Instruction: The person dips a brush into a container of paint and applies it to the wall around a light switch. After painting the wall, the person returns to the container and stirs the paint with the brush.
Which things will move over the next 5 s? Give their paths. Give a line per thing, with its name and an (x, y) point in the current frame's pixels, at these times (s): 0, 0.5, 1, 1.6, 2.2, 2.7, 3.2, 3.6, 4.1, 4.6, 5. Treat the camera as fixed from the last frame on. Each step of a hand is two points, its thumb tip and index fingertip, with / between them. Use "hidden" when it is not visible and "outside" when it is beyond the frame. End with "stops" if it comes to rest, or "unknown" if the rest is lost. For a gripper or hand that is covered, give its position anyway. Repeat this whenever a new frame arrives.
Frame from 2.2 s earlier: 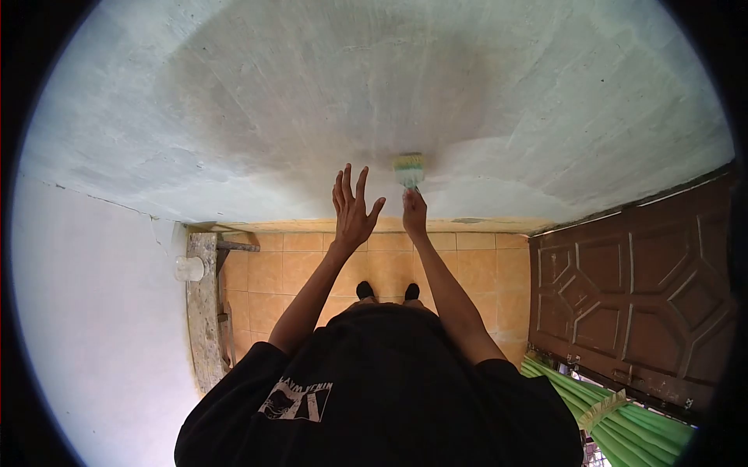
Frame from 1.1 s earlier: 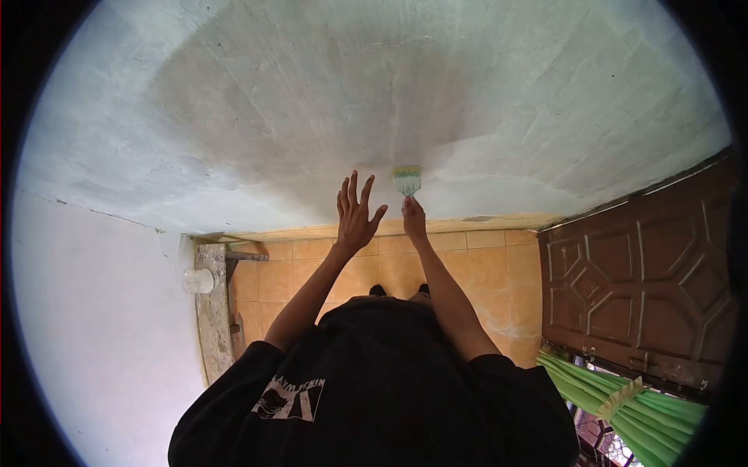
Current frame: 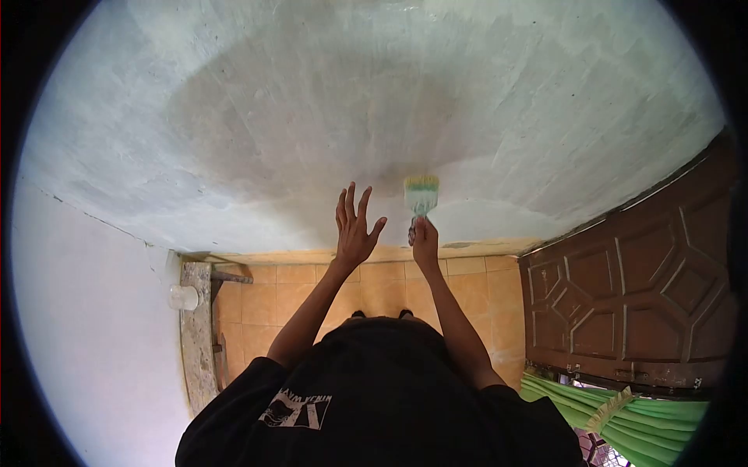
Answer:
wide paintbrush with green stains: (421, 204) (434, 78) (422, 102) (396, 153) (392, 204) (374, 216) (369, 210) (390, 149) (413, 69) (442, 71) (458, 113)
left hand: (385, 218)/(369, 188) (392, 151)/(362, 113) (376, 175)/(355, 143) (354, 188)/(336, 159) (343, 206)/(326, 179) (338, 219)/(322, 193) (337, 219)/(322, 192) (350, 216)/(335, 187) (359, 194)/(342, 160) (376, 171)/(360, 134) (396, 185)/(385, 148)
right hand: (419, 218)/(411, 229) (437, 97)/(424, 120) (419, 129)/(410, 150) (397, 170)/(393, 193) (394, 213)/(392, 231) (376, 225)/(378, 242) (370, 219)/(368, 236) (390, 163)/(382, 185) (414, 92)/(403, 117) (442, 99)/(429, 123) (460, 133)/(447, 159)

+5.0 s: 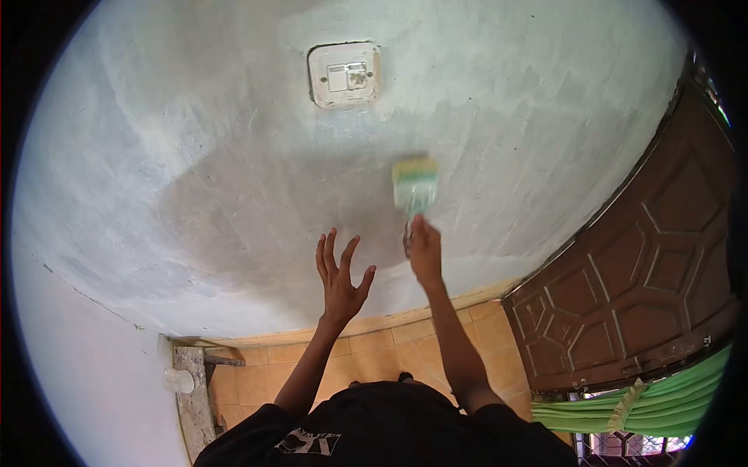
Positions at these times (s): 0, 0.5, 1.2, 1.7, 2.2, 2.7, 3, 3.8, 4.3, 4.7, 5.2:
wide paintbrush with green stains: (415, 196) (435, 184) (446, 143) (444, 140) (440, 142) (437, 145) (431, 187) (436, 158) (435, 159) (471, 152) (437, 144)
right hand: (418, 214)/(411, 238) (440, 203)/(431, 226) (452, 164)/(438, 187) (449, 157)/(437, 183) (447, 159)/(435, 185) (441, 163)/(431, 187) (435, 205)/(429, 226) (440, 176)/(432, 199) (440, 177)/(429, 201) (467, 170)/(451, 175) (439, 161)/(431, 185)

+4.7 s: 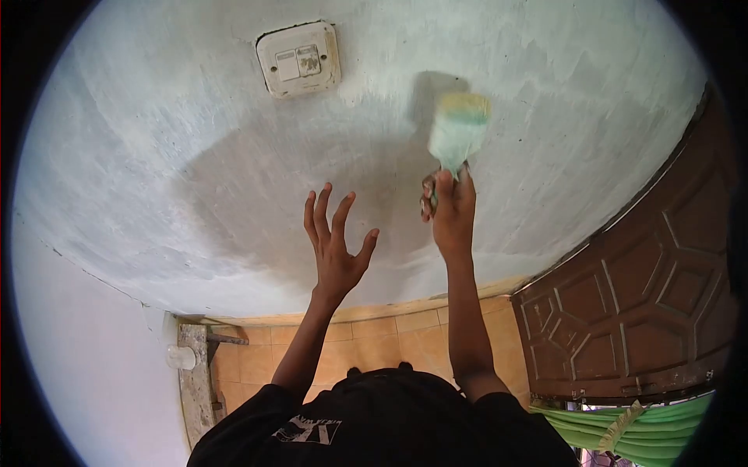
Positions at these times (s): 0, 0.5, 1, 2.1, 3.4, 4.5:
wide paintbrush with green stains: (456, 142) (421, 132) (423, 150) (411, 244) (400, 271) (398, 263)
left hand: (373, 230)/(352, 194) (357, 237)/(338, 201) unknown
right hand: (448, 164)/(432, 169) (422, 152)/(414, 178) (427, 173)/(418, 200) (413, 253)/(411, 274) (401, 278)/(401, 297) (399, 272)/(400, 292)

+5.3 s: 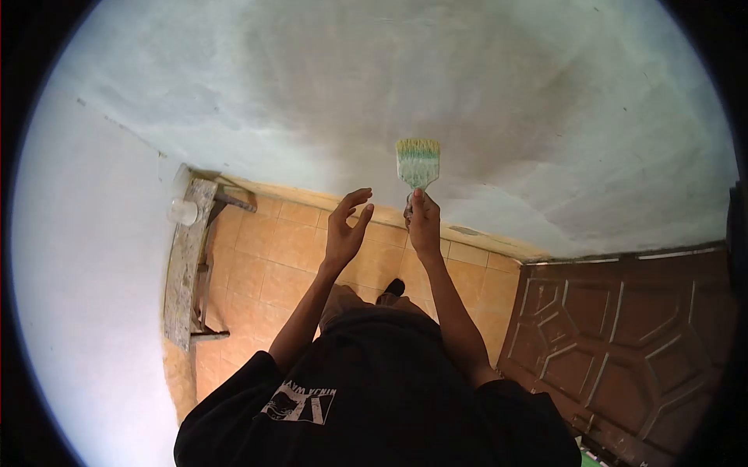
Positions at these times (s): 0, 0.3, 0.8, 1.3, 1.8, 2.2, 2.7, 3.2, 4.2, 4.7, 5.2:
wide paintbrush with green stains: (418, 173) (319, 183) (213, 221) (154, 200) (124, 200) (135, 199) (165, 204) (172, 209) stops
left hand: (371, 206)/(368, 190) (296, 223)/(295, 210) (188, 276)/(188, 268) (143, 241)/(144, 236) (121, 236)/(123, 234) (135, 223)/(136, 222) (158, 217)/(157, 219) (155, 210)/(160, 210) stops
right hand: (419, 188)/(410, 210) (325, 199)/(326, 222) (218, 234)/(226, 251) (157, 203)/(165, 217) (126, 200)/(132, 211) (135, 198)/(142, 205) (166, 202)/(169, 198) (174, 207)/(174, 206) stops

